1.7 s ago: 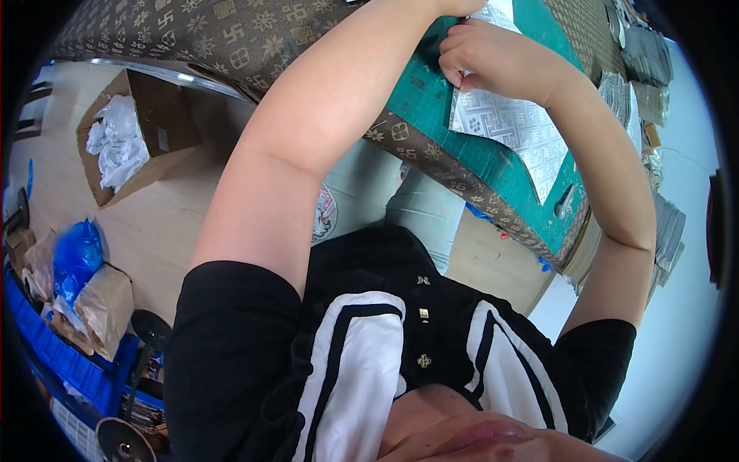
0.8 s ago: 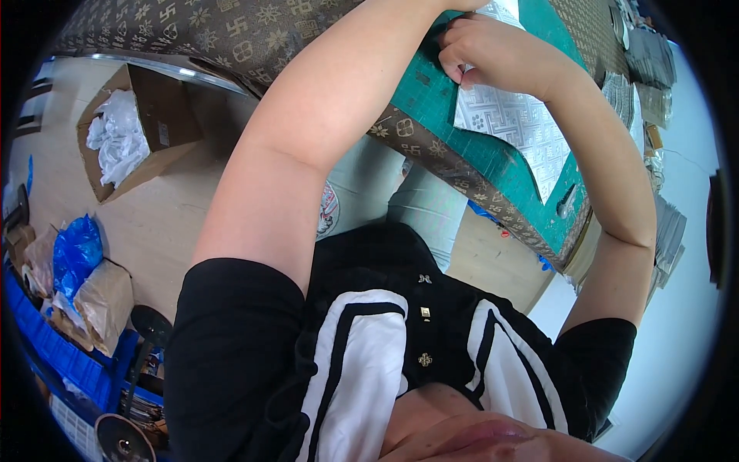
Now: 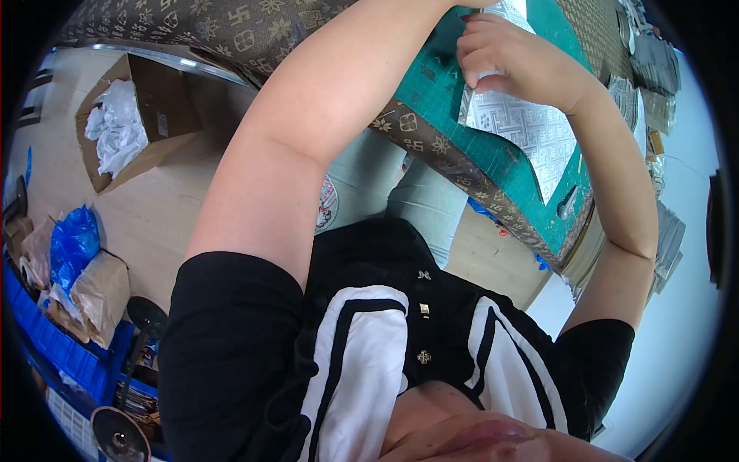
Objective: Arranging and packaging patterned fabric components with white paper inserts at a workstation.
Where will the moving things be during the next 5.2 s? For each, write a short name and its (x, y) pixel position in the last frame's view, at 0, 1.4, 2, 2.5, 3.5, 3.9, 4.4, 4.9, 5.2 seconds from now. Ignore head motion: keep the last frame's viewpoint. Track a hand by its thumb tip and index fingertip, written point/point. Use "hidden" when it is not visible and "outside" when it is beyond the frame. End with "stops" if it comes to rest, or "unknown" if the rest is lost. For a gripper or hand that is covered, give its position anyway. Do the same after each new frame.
right hand: (480, 89)/(485, 83) (473, 82)/(477, 83) (478, 88)/(474, 86) (473, 85)/(468, 83) (477, 85)/(476, 87) (479, 87)/(481, 87) (476, 89)/(473, 87) (458, 73)/(447, 70) (474, 96)/(468, 95)

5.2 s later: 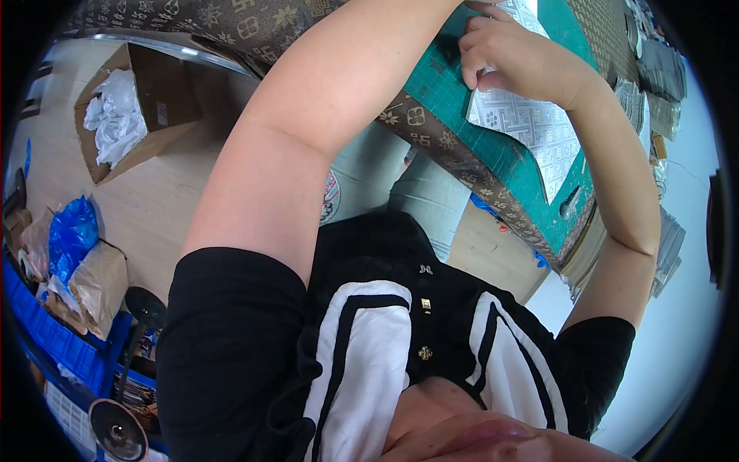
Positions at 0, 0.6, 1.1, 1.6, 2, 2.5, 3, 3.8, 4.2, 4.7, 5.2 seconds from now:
stack of silver patterned fabric pieces: (532, 104) (533, 103) (534, 102) (533, 102) (531, 99) (539, 93) (534, 90) (526, 91) (522, 92) (529, 91) (530, 93)
left hand: outside outside outside outside outside outside outside (523, 20)/(530, 1) (557, 77)/(560, 60) (560, 81)/(556, 70) (558, 85)/(556, 76)
right hand: (483, 92)/(477, 91) (489, 87)/(482, 85) (489, 84)/(483, 84) (485, 82)/(481, 84) (486, 82)/(481, 82) (479, 138)/(485, 116) (473, 115)/(479, 106) (531, 195)/(549, 192) (528, 183)/(541, 183) (530, 185)/(541, 189) (523, 186)/(535, 187)

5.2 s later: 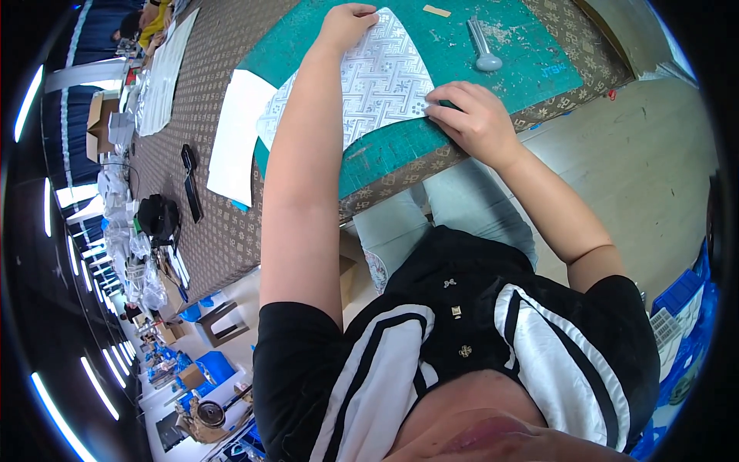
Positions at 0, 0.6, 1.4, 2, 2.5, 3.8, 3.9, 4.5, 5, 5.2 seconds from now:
stack of silver patterned fabric pieces: (352, 84) (352, 82) (342, 93) (344, 93) (342, 99) (345, 84) (345, 90) stops
left hand: (372, 19)/(369, 14) (376, 18)/(371, 9) (242, 158)/(254, 151) (243, 149)/(255, 147) (255, 158)/(262, 152) (285, 91)/(283, 88) (286, 91)/(285, 88) (265, 146)/(263, 141) (261, 151)/(260, 145) (259, 152)/(259, 146)
right hand: (438, 120)/(434, 111) (434, 116)/(433, 106) (413, 22)/(400, 25) (411, 28)/(400, 28) (417, 32)/(426, 25) (340, 174)/(326, 173) (341, 173)/(324, 171) (434, 41)/(427, 27) (418, 44)/(411, 31) (412, 46)/(409, 33)

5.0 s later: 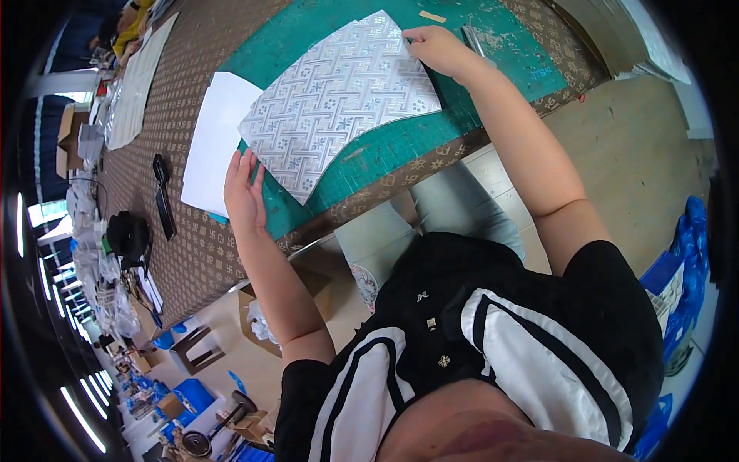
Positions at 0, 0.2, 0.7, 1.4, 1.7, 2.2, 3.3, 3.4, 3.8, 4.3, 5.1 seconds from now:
stack of silver patterned fabric pieces: (333, 95) (332, 94) (334, 94) (346, 87) (345, 87) (352, 89) (335, 88) (335, 89) (335, 86) (329, 89) (299, 136)
left hand: (242, 157)/(239, 152) (241, 158)/(238, 153) (238, 151)/(226, 148) (372, 14)/(367, 11) (363, 19)/(360, 19) (370, 23)/(366, 25) (228, 148)/(253, 133) (230, 145)/(254, 129) (230, 145)/(253, 127) (240, 164)/(256, 142) (361, 199)/(324, 182)
right hand: (409, 49)/(401, 36) (403, 50)/(399, 38) (419, 72)/(415, 42) (433, 121)/(438, 111) (429, 119)/(436, 109) (434, 118)/(437, 112) (446, 0)/(444, 11) outside/(445, 10) (440, 2)/(440, 6) outside (297, 150)/(287, 159)

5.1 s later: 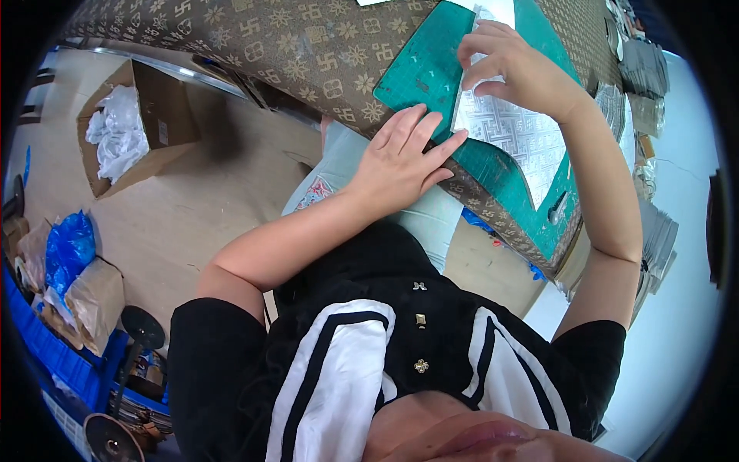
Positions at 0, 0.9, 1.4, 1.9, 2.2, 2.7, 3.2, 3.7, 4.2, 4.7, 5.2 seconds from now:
right hand: (481, 91)/(475, 84) (481, 91)/(473, 85) (478, 96)/(473, 94) (474, 92)/(472, 92) (475, 92)/(472, 91) (476, 94)/(468, 92) (474, 95)/(467, 92) (474, 96)/(468, 95) (475, 98)/(472, 95) (475, 96)/(469, 98) (474, 95)/(466, 90)

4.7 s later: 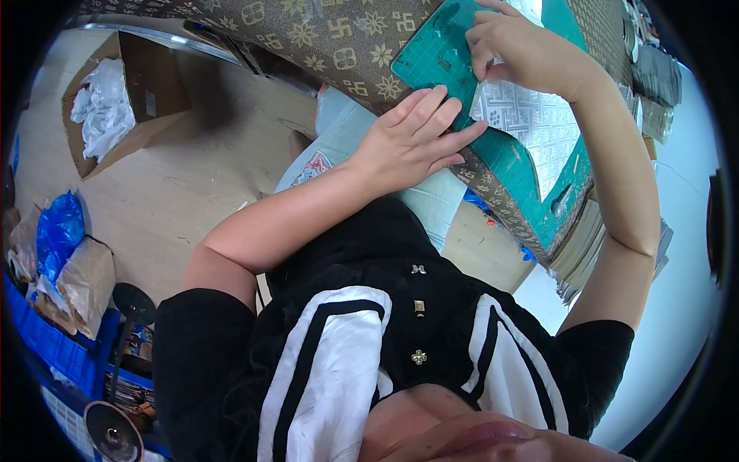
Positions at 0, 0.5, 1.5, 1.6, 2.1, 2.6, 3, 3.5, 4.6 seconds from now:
stack of silver patterned fabric pieces: (532, 98) (532, 102) (521, 86) (518, 81) (521, 82) (524, 83) (519, 84) (491, 62) (514, 97)
left hand: (455, 156)/(483, 128) (454, 157)/(481, 128) (487, 1)/outside outside outside outside outside outside (550, 87)/(549, 79)
right hand: (495, 80)/(489, 81) (494, 79)/(487, 72) (460, 110)/(469, 102) (460, 107)/(469, 99) (456, 105)/(468, 99) (448, 105)/(466, 97) (438, 106)/(461, 94) (487, 154)/(509, 149) (519, 181)/(530, 184)

